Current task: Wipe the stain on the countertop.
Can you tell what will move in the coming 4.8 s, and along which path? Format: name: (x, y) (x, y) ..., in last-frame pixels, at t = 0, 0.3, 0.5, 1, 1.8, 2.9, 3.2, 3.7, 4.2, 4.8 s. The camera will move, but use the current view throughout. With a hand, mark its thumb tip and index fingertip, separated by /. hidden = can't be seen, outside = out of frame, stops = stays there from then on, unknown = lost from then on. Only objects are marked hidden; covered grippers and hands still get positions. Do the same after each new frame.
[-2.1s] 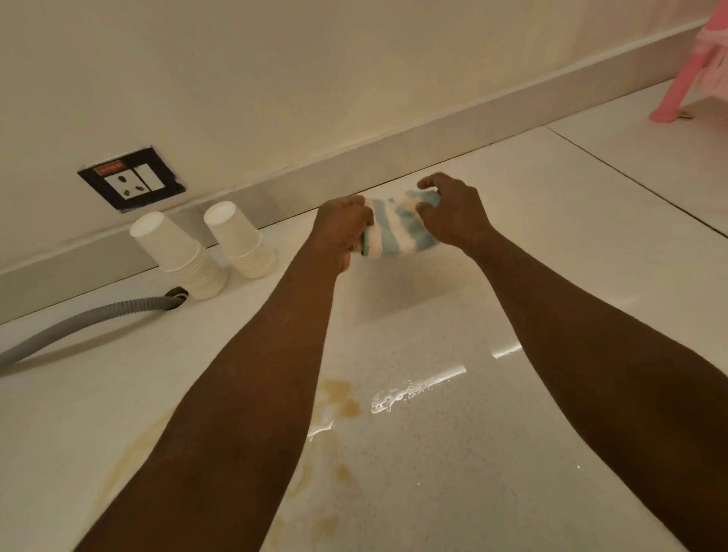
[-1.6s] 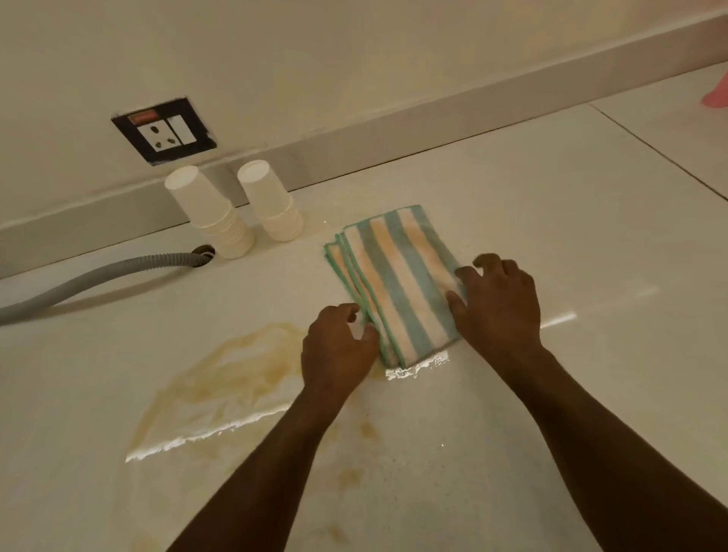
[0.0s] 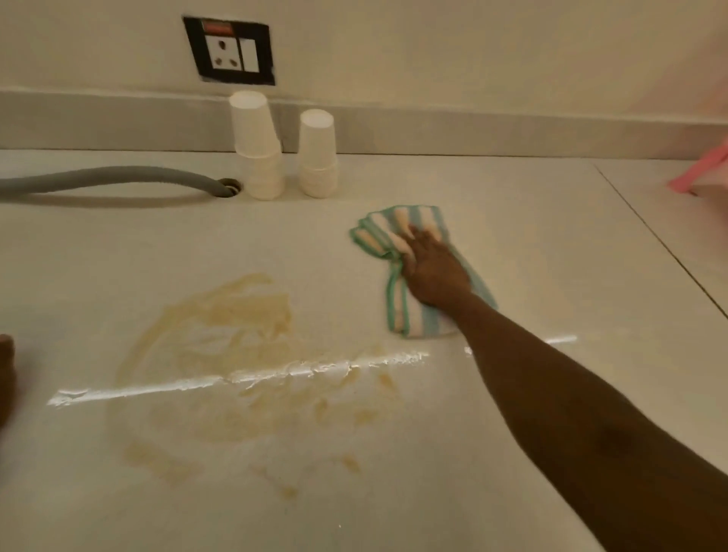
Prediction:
green and white striped rag: hidden (492, 272) (451, 263) (268, 329) (239, 294) (242, 337) (396, 290) (382, 355) (534, 365) (300, 405)

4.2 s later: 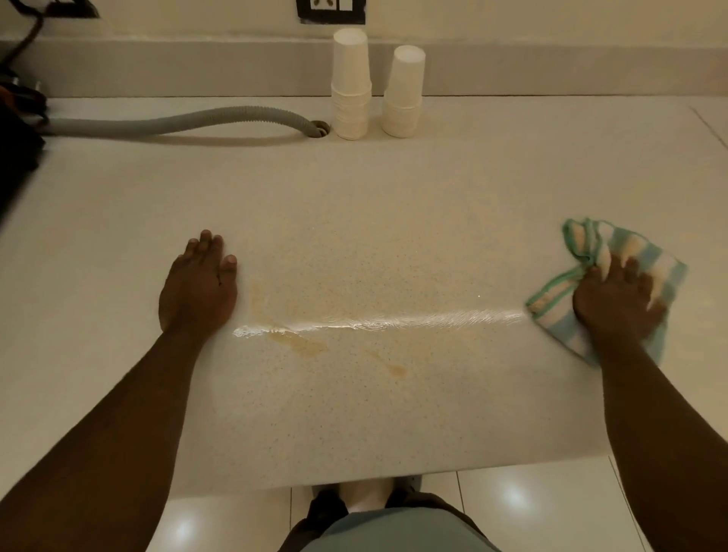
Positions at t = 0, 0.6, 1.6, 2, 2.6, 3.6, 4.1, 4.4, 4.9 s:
green and white striped rag: (610, 291) (402, 306) (367, 233) (299, 304) (309, 354) (487, 346) (658, 377) (476, 379) (602, 384)
left hand: (226, 258)/(212, 237) (208, 272)/(193, 251) (172, 292)/(158, 264) (133, 307)/(133, 275) (133, 321)/(138, 301) (281, 366)/(250, 329) (292, 367)/(262, 329) stops
right hand: (594, 270)/(614, 260) (377, 299)/(366, 268) (337, 219)/(350, 196) (276, 304)/(265, 273) (281, 355)/(262, 325) (466, 338)/(456, 305) (616, 353)/(632, 328) (437, 371)/(461, 323) (578, 360)/(594, 330)

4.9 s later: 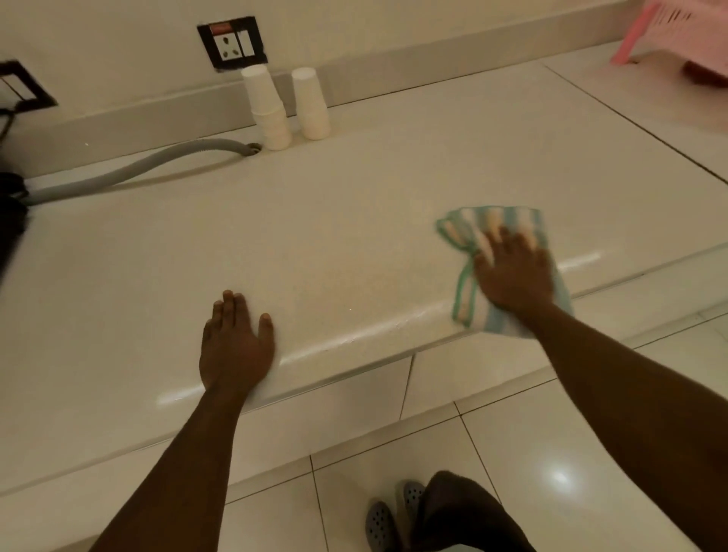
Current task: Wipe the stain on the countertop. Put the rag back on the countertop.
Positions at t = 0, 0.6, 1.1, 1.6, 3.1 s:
green and white striped rag: (506, 269) (503, 265) (543, 191) (464, 176) (456, 102)
left hand: (262, 317)/(233, 295) (350, 251)/(326, 227) (384, 218)/(360, 197) (406, 198)/(386, 181) (441, 97)/(435, 82)
right hand: (480, 254)/(491, 232) (489, 250)/(483, 228) (521, 177)/(528, 162) (440, 169)/(442, 154) (482, 82)/(473, 67)

